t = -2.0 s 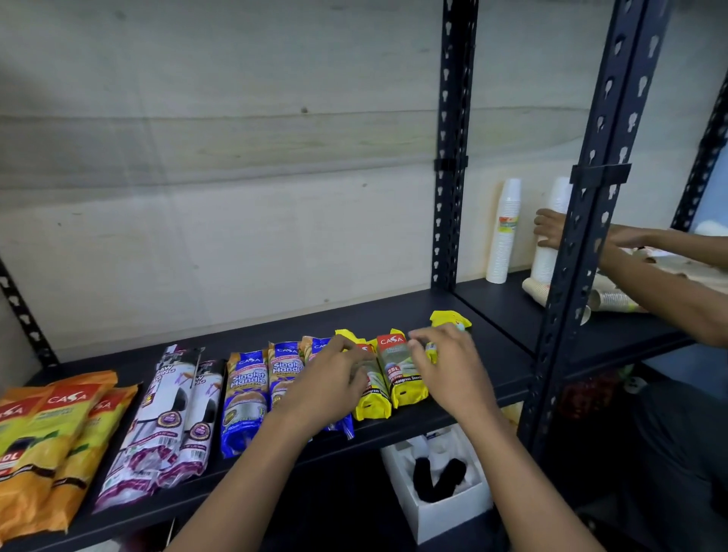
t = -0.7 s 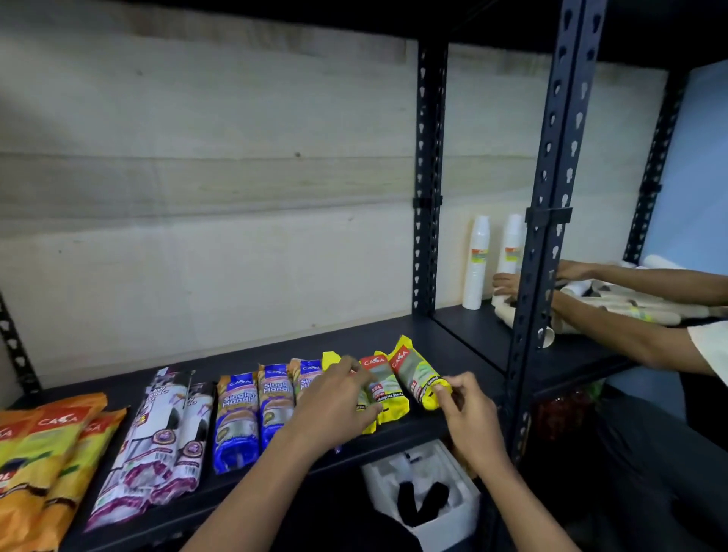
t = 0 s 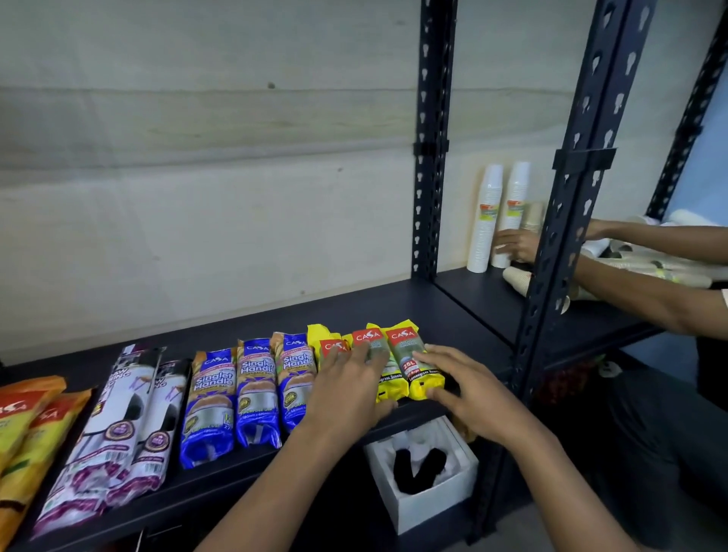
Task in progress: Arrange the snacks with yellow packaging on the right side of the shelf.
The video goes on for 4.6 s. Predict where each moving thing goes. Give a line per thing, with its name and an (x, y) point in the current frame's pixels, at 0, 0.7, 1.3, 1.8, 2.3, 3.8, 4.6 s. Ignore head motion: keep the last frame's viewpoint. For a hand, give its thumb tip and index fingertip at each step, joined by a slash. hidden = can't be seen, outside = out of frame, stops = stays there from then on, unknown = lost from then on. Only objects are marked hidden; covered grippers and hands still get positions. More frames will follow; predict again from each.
yellow and green packet: (378, 362) (386, 363) (383, 366) (392, 365) (390, 364) stops
yellow and green packet: (334, 357) (336, 356) (340, 368) (353, 370) (351, 367) (339, 378) (339, 378)
left hand: (397, 394)/(386, 344) (410, 398)/(394, 342) (353, 400)/(357, 361) (377, 413)/(363, 359) (377, 407)/(380, 353) (270, 440)/(253, 404) (280, 455)/(275, 408)
right hand: (429, 390)/(415, 350) (425, 398)/(415, 349) (389, 401)/(383, 346) (396, 406)/(392, 347) (402, 400)/(389, 346) (319, 429)/(287, 403) (317, 428)/(309, 385)

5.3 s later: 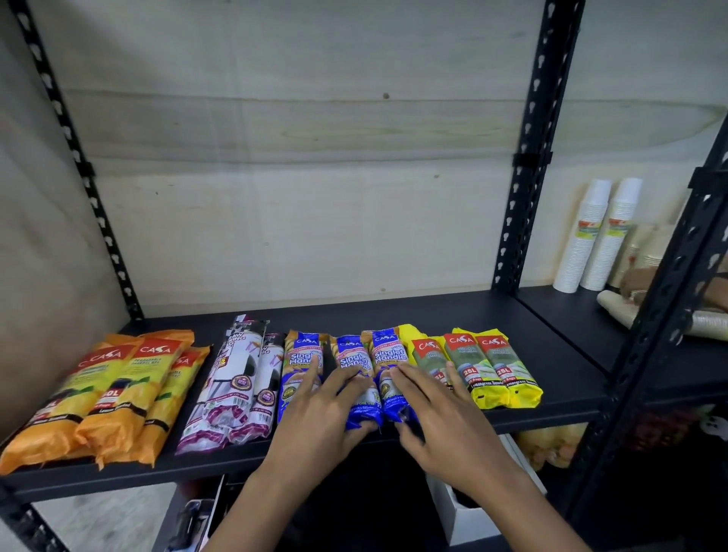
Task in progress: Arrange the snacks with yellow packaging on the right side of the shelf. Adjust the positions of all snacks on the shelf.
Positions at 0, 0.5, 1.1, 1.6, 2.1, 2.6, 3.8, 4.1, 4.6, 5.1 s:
blue packet: (357, 378) (350, 381) (356, 377) (357, 380) (357, 379) (357, 382) (342, 382) stops
blue packet: (301, 373) (305, 377) (322, 382) (322, 385) (323, 384) (320, 386) (288, 372) stops
white and purple packet: (237, 371) (237, 371) (237, 371) (237, 371) (237, 371) (237, 371) (235, 372) (246, 358) (287, 372) (275, 376)
white and purple packet: (266, 387) (266, 387) (266, 387) (266, 387) (266, 387) (266, 387) (266, 387) (266, 387) (246, 383) (234, 386)
white and purple packet: (205, 415) (205, 415) (205, 415) (205, 415) (205, 415) (205, 415) (206, 403) (213, 390) (215, 375) (203, 379)
left hand: (375, 431)/(368, 382) (309, 449)/(301, 382) (332, 453)/(326, 397) (338, 437)/(331, 384) (337, 436)/(331, 382) (341, 437)/(335, 372) (233, 452)/(197, 371) (241, 450)/(211, 376) (257, 432)/(264, 385) (239, 431)/(240, 384)
right hand: (400, 424)/(393, 369) (346, 416)/(350, 358) (356, 421)/(363, 373) (363, 435)/(356, 378) (364, 432)/(357, 377) (362, 428)/(354, 364) (217, 421)/(222, 360) (234, 392)/(239, 347) (281, 412)/(278, 364) (266, 420)/(264, 376)

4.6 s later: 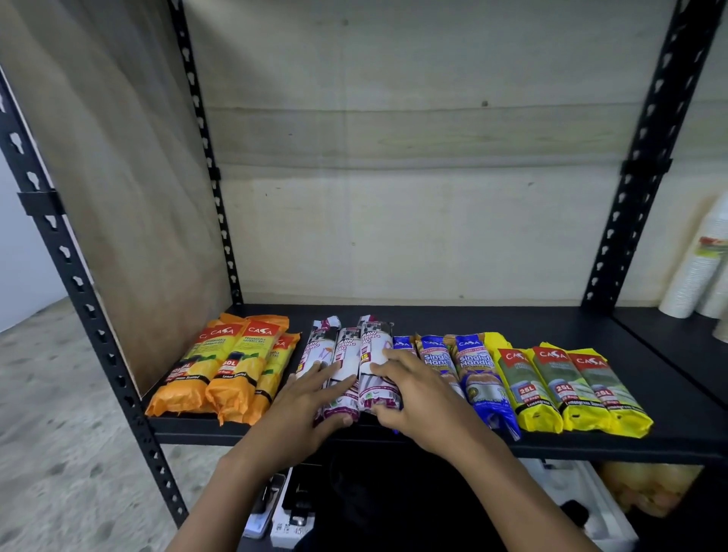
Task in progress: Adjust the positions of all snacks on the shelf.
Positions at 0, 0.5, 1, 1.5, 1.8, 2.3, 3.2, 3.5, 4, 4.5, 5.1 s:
white and purple packet: (377, 364) (363, 366) (363, 371) (368, 375) (367, 375) (365, 375) (363, 373) (362, 374) (346, 357) stops
white and purple packet: (345, 369) (330, 371) (331, 373) (336, 374) (334, 375) (331, 378) (333, 377) (333, 376) (332, 414) stops
white and purple packet: (315, 359) (302, 361) (303, 363) (304, 361) (304, 360) (304, 364) (304, 363) (304, 364) (303, 345) stops
large orange packet: (246, 364) (246, 364) (246, 364) (246, 364) (246, 364) (246, 364) (246, 364) (246, 364) (246, 364) (246, 360) (292, 341)
large orange packet: (199, 365) (199, 365) (199, 365) (199, 365) (199, 365) (199, 365) (199, 365) (199, 365) (199, 365) (204, 359) (255, 341)
left hand: (350, 415)/(356, 373) (331, 412)/(333, 370) (332, 417)/(336, 371) (326, 427)/(343, 379) (328, 429)/(342, 377) (304, 427)/(321, 376) (308, 419)/(329, 382) (309, 420)/(330, 377) (230, 414)/(248, 362) (196, 413)/(208, 358) (241, 384)/(256, 342)
right hand: (375, 400)/(372, 356) (359, 405)/(356, 365) (355, 413)/(357, 370) (362, 415)/(360, 366) (361, 413)/(356, 362) (359, 423)/(352, 366) (360, 419)/(351, 369) (360, 423)/(351, 368) (287, 391)/(289, 355) (220, 414)/(237, 348) (273, 382)/(285, 334)

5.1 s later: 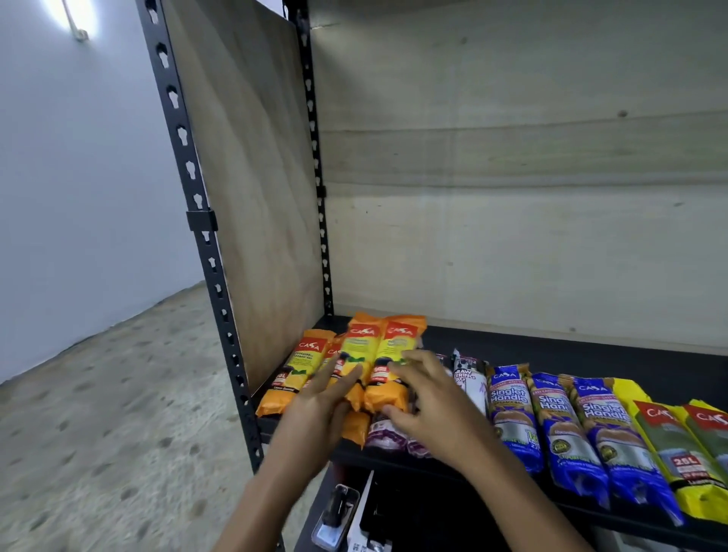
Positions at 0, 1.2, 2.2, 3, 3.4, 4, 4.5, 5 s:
large orange packet: (394, 362) (476, 393) (476, 393) (478, 390) (476, 391) (467, 388) (382, 372) (347, 378)
large orange packet: (356, 357) (430, 383) (430, 383) (429, 385) (431, 383) (424, 378) (335, 362) (310, 374)
small orange packet: (354, 423) (361, 380) (359, 381) (362, 417) stops
small orange packet: (332, 353) (330, 377) (325, 382) (347, 413) (347, 413) (347, 413) (347, 413) hidden
small orange packet: (296, 371) (301, 366) (301, 371) (313, 387) stops
left hand: (347, 400)/(364, 360) (309, 416)/(321, 381) (311, 430)/(322, 390) (434, 437)/(429, 367) (439, 449)/(446, 380) (416, 422)/(429, 372) (325, 406)/(336, 360) (309, 411)/(314, 367)
right hand: (380, 404)/(390, 355) (338, 431)/(344, 385) (342, 430)/(345, 386) (450, 418)/(464, 350) (454, 439)/(470, 373) (443, 427)/(457, 371) (358, 410)/(375, 361) (321, 417)/(341, 369)

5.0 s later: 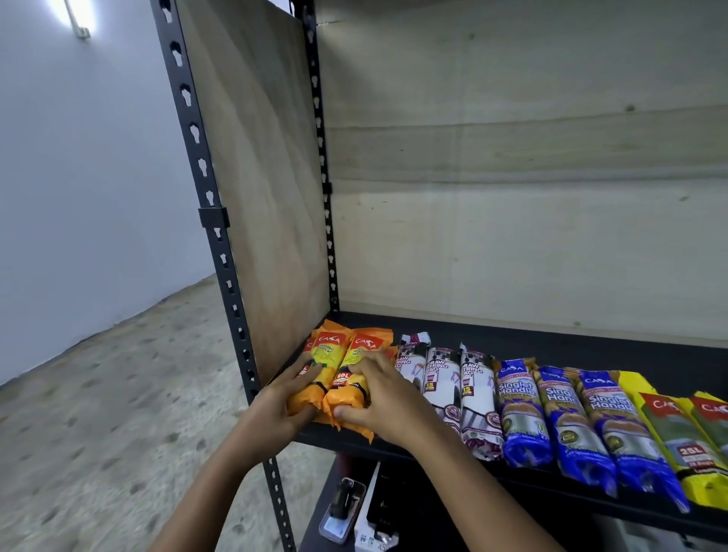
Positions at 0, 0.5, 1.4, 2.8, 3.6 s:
large orange packet: (356, 372) (355, 369) (357, 375) (373, 377) (373, 377)
large orange packet: (320, 369) (319, 364) (327, 359) (337, 371) (337, 371)
left hand: (319, 404)/(323, 362) (321, 373)/(319, 352) (333, 358)/(339, 340) (613, 498)/(595, 412) (667, 495)/(644, 432)
right hand: (332, 410)/(350, 363) (340, 411)/(350, 352) (349, 351)/(357, 322) (639, 478)/(639, 411) (727, 486)/(715, 448)

